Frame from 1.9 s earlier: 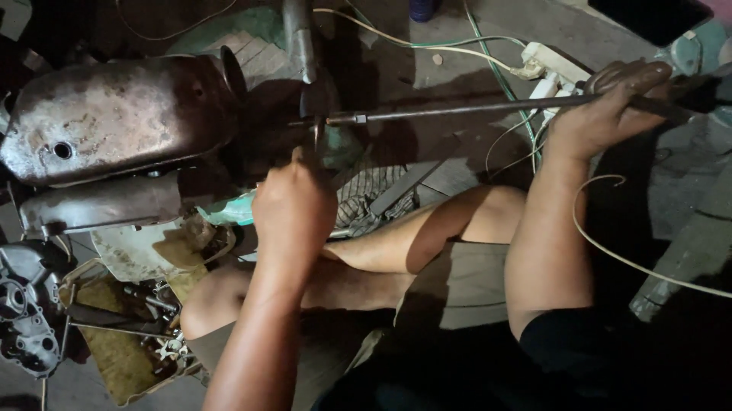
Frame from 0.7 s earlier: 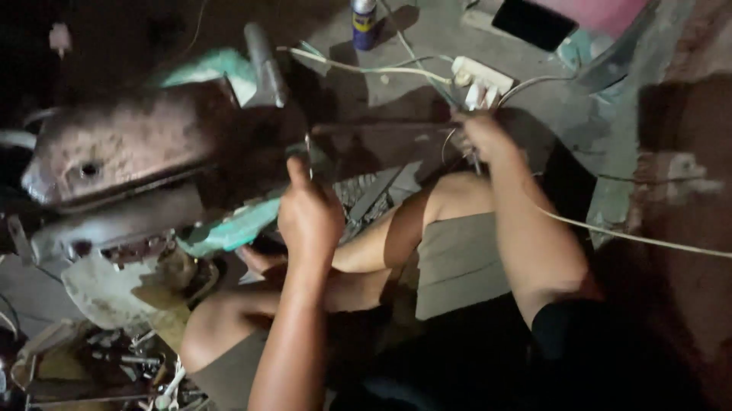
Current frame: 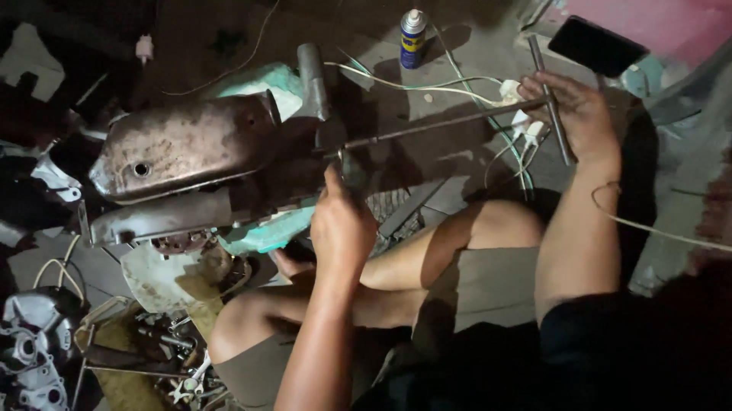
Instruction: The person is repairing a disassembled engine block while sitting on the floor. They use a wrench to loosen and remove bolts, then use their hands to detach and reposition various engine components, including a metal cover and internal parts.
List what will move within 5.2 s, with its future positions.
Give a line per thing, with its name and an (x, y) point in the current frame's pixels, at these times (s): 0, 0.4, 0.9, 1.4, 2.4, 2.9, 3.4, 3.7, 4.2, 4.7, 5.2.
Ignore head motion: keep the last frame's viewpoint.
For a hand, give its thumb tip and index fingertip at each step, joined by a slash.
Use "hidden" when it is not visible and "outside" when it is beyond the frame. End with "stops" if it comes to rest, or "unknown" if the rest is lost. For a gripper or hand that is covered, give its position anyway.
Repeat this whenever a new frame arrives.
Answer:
long T-handle socket wrench: (457, 120) (460, 130) (461, 124) (504, 121) (374, 196) (377, 204) (378, 210) (371, 212) (359, 218) stops
small steel open-end wrench: (341, 167) (342, 162) (349, 177) (373, 301) outside hidden hidden hidden hidden hidden hidden
left hand: (353, 203)/(333, 168) (350, 201)/(334, 161) (359, 217)/(333, 179) (366, 324)/(359, 310) outside (165, 393)/(165, 382) (186, 389)/(185, 390) (215, 391)/(206, 390) outside outside (201, 381)/(208, 382)
right hand: (542, 110)/(541, 78) (547, 95)/(532, 109) (555, 94)/(524, 79) (609, 110)/(588, 113) (386, 174)/(397, 170) (386, 188)/(402, 182) (386, 191)/(386, 183) (382, 192)/(381, 185) (358, 221)/(352, 204) (354, 230)/(348, 214) (349, 237)/(345, 217)

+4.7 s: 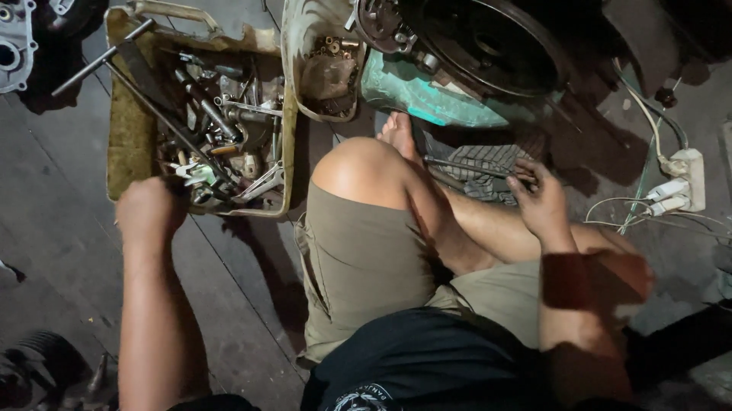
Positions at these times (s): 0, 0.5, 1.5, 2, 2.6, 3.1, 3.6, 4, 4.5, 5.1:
small steel open-end wrench: hidden hidden hidden hidden hidden (373, 233) (490, 173) (493, 185) (526, 247) (629, 130)
silver double open-end wrench: hidden hidden hidden hidden hidden hidden (521, 212) (520, 208) (617, 243) (589, 174)
left hand: (183, 191)/(174, 190) (224, 178)/(224, 184) (178, 173)/(183, 169) (214, 176)/(210, 179) (161, 184)/(157, 163) (371, 253)/(372, 228) (517, 199)/(501, 222) (522, 202)/(508, 220) (530, 262)/(527, 252) (611, 144)/(617, 136)
right hand: (510, 183)/(517, 166) (506, 186)/(514, 166) (493, 189)/(498, 168) (481, 189)/(486, 167) (482, 203)/(485, 178) (462, 268)/(443, 223) (543, 218)/(522, 200) (520, 231)/(526, 210) (652, 248)/(643, 237) (586, 176)/(575, 167)

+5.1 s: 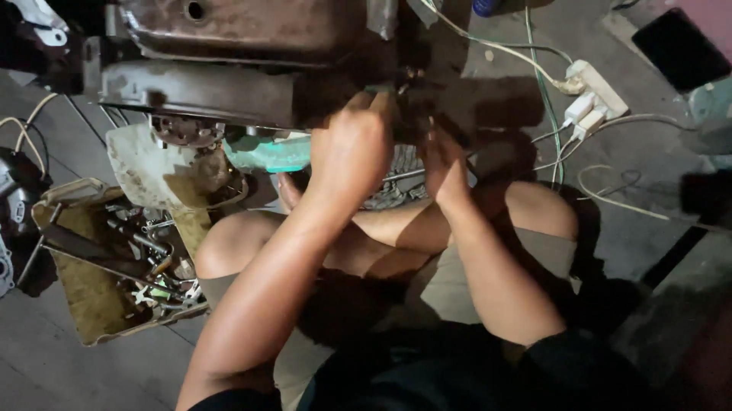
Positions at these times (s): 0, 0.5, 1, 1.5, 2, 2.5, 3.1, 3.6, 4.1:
small steel open-end wrench: (387, 100) (407, 86) (401, 89) (395, 93) (389, 96) (391, 102) (400, 98) (397, 104) (404, 80)
silver double open-end wrench: (432, 131) (433, 109) (432, 126) (411, 104) (395, 95) (394, 100) (402, 92) stops
left hand: (381, 121)/(383, 110) (384, 102)/(385, 93) (396, 92)/(394, 91) (390, 108)/(386, 61) (390, 121)/(380, 97) (397, 125)/(387, 95) (397, 134)/(405, 111) (403, 135)/(410, 121) (427, 119)/(435, 107)
right hand: (428, 136)/(420, 131) (441, 116)/(435, 110) (450, 114)/(440, 118) (410, 109)/(409, 84) (395, 105)/(388, 81) (381, 108)/(386, 91) (388, 91)/(393, 69) (391, 92)/(393, 78) (408, 102)/(397, 94)

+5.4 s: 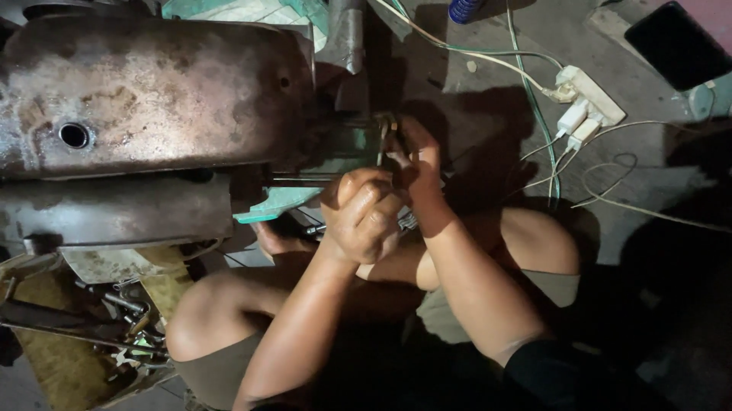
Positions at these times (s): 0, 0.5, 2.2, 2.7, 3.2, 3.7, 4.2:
small steel open-end wrench: (381, 154) (383, 143) (376, 136) (382, 133) (388, 140) (380, 132) (374, 141)
silver double open-end wrench: (399, 139) (398, 141) (393, 138) (396, 133) (398, 140) (403, 157) (411, 179)
left hand: (397, 223)/(408, 200) (400, 203)/(411, 193) (408, 189)/(394, 189) (411, 191)/(397, 191) (415, 200)/(395, 197) (404, 194)/(390, 191) (403, 196)/(391, 189)
right hand: (380, 138)/(386, 122) (395, 137)/(383, 121) (379, 123)/(381, 106) (378, 118)/(383, 103) (369, 131)/(385, 113) (387, 170)/(392, 163) (409, 217)/(422, 200)

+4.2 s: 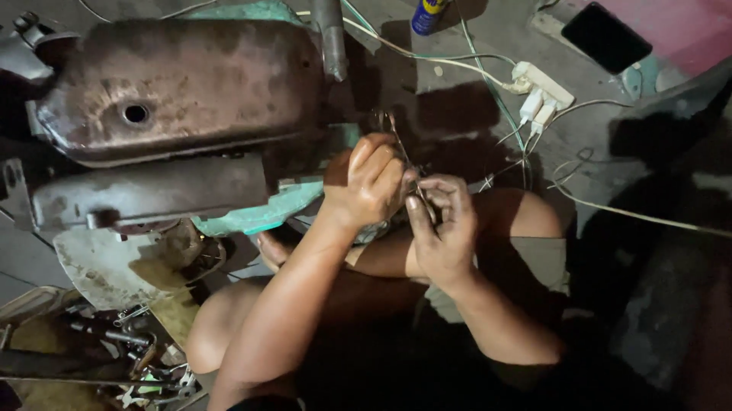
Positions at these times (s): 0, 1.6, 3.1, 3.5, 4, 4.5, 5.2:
small steel open-end wrench: (381, 128) (400, 161) hidden hidden hidden hidden hidden
silver double open-end wrench: (409, 166) hidden (388, 107) (382, 82) (376, 76) (366, 82) (361, 72)
rusty oblong metal cover: (183, 89) (183, 89) (183, 89) (183, 89) (302, 170) (348, 201) hidden
grey metal engine block: (172, 183) hidden (240, 208) (217, 171) (206, 162) (206, 167) (210, 158)
left hand: (413, 170)/(398, 170) (414, 164)/(398, 168) (418, 179)/(406, 177) (414, 189)/(406, 182) (419, 301)/(420, 283) (387, 187)/(380, 169) (239, 246)/(252, 189)

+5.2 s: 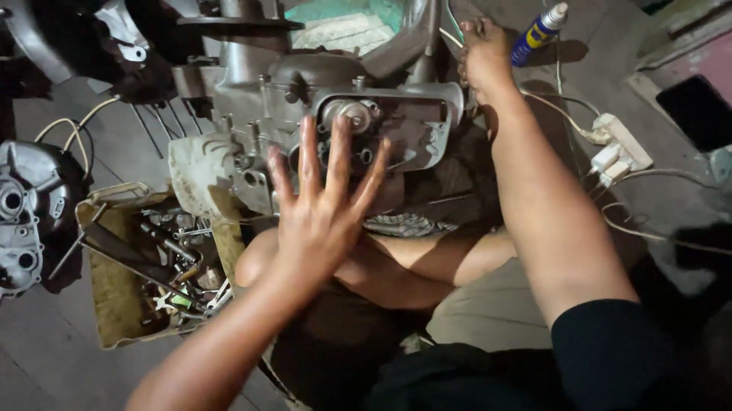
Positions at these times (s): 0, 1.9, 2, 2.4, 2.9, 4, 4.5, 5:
silver double open-end wrench: (469, 86) hidden hidden (468, 140) (479, 146) (542, 167) (475, 152) (448, 147)
grey metal engine block: (315, 120) (367, 76) (370, 79) (368, 81) (376, 77) hidden (379, 86) (379, 87)
left hand: (346, 190)/(384, 142) (322, 112)/(356, 58) (326, 113)/(354, 59) (322, 117)/(353, 63) (309, 119)/(348, 57) unknown

